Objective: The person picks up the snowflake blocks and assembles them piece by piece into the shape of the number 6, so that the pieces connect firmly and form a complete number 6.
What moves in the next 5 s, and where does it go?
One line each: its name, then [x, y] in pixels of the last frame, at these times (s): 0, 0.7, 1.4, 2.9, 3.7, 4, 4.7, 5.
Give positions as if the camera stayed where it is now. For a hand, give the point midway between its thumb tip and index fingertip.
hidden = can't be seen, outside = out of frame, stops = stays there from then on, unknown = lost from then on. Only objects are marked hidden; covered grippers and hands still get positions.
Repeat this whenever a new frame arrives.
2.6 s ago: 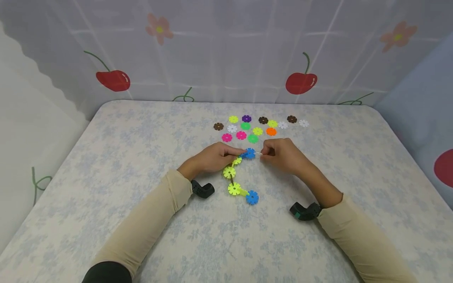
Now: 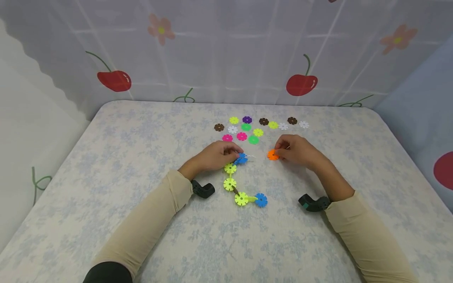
chain of interlocked snowflake blocks: [229, 184] [230, 185] [228, 185] [230, 185] [230, 186] [235, 189] [240, 191] [241, 193]
orange snowflake block: [273, 155] [260, 158] [256, 160] [257, 158] [256, 158] [254, 156] stops
white snowflake block: [304, 124] [304, 124] [304, 124] [301, 130] [265, 160] [263, 157] stops
right hand: [277, 153] [265, 158] [261, 160] [306, 130] [272, 162] [269, 163] [266, 163] [266, 160]

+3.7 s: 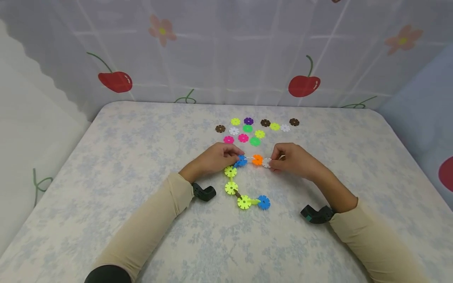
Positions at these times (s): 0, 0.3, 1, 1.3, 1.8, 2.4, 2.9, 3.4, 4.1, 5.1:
chain of interlocked snowflake blocks: [231, 188] [236, 191] [241, 193] [243, 196] [248, 202] stops
white snowflake block: [249, 159] [247, 159] [247, 159] [246, 161] [240, 165] [239, 165] stops
orange snowflake block: [258, 160] [255, 158] [255, 159] [254, 159] [247, 161] stops
white snowflake block: [267, 163] [264, 160] [263, 159] [262, 159] [255, 161] stops
white snowflake block: [285, 127] [285, 127] [285, 127] [285, 127] [285, 127] [285, 129] [277, 151] [264, 161] [263, 162] [259, 162]
right hand: [273, 164] [271, 165] [267, 166] [267, 163] [278, 154] [288, 130] [279, 149] [269, 159] [268, 160] [263, 161]

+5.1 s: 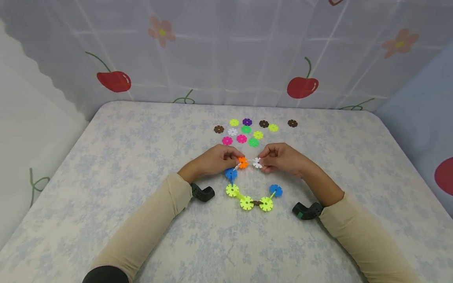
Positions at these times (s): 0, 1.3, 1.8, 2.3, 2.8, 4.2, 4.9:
chain of interlocked snowflake blocks: [246, 203] [247, 205] [247, 205] [250, 205] [252, 206] [270, 208] [270, 208]
white snowflake block: [236, 167] [232, 169] [231, 171] [230, 171] [232, 173] [234, 189] [234, 189]
orange snowflake block: [243, 163] [239, 165] [237, 165] [236, 166] [237, 168] [232, 181] [232, 181]
white snowflake block: [258, 163] [253, 162] [252, 161] [250, 161] [250, 162] [242, 168] [242, 168]
yellow snowflake block: [273, 127] [272, 150] [261, 165] [259, 165] [257, 165] [251, 166] [250, 166]
brown snowflake block: [292, 123] [292, 123] [292, 123] [292, 123] [292, 123] [292, 124] [259, 163]
right hand: [262, 161] [276, 149] [267, 167] [266, 168] [264, 169] [293, 126] [264, 160]

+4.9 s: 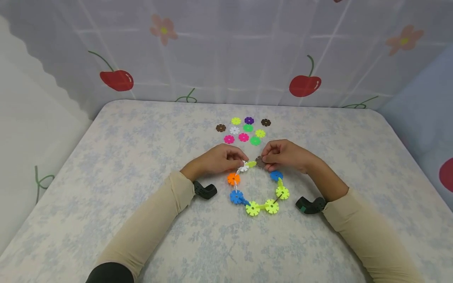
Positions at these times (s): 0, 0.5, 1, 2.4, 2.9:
white snowflake block: [236, 187] [236, 187] [235, 188] [235, 197] [235, 198]
orange snowflake block: [234, 179] [234, 179] [233, 180] [231, 189] [231, 189]
white snowflake block: [243, 167] [243, 166] [243, 167] [236, 173] [237, 173]
yellow snowflake block: [252, 164] [252, 164] [250, 164] [243, 169] [245, 170]
brown snowflake block: [260, 161] [260, 161] [258, 163] [251, 167] [253, 167]
right hand: [266, 159] [264, 160] [262, 163] [260, 139] [258, 148]

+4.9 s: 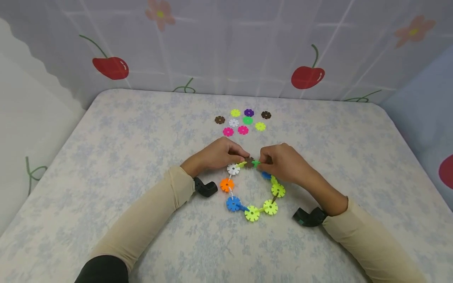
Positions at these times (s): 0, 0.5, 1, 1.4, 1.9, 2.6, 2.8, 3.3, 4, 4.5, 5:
chain of interlocked snowflake blocks: [270, 207] [271, 205] [272, 203] [272, 201] [273, 200] [273, 201] [273, 202] [272, 203] [275, 204] [276, 203] [279, 197]
white snowflake block: [231, 193] [231, 193] [232, 193] [233, 192] [233, 193] [233, 193] [233, 194] [233, 195] [235, 197] [236, 199] [240, 201]
orange snowflake block: [226, 185] [227, 185] [227, 185] [228, 185] [228, 185] [228, 186] [228, 186] [228, 187] [229, 189] [231, 191] [233, 195]
right hand: [263, 170] [271, 169] [270, 167] [268, 165] [268, 164] [269, 164] [269, 164] [268, 166] [273, 168] [278, 179] [275, 175]

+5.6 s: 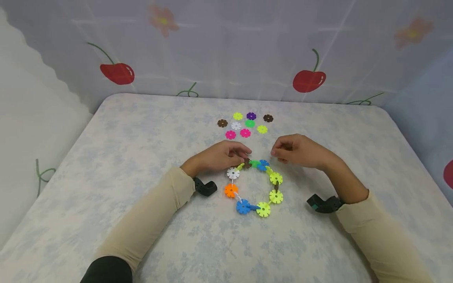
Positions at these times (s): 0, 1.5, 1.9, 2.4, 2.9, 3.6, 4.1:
yellow snowflake block: [263, 129] [255, 158] stops
brown snowflake block: [268, 118] [268, 118] [268, 118] [268, 118] [268, 118] [268, 140] [261, 151]
right hand: [274, 156] [258, 158] [256, 160] [257, 159] [271, 120] [271, 139] [265, 150]

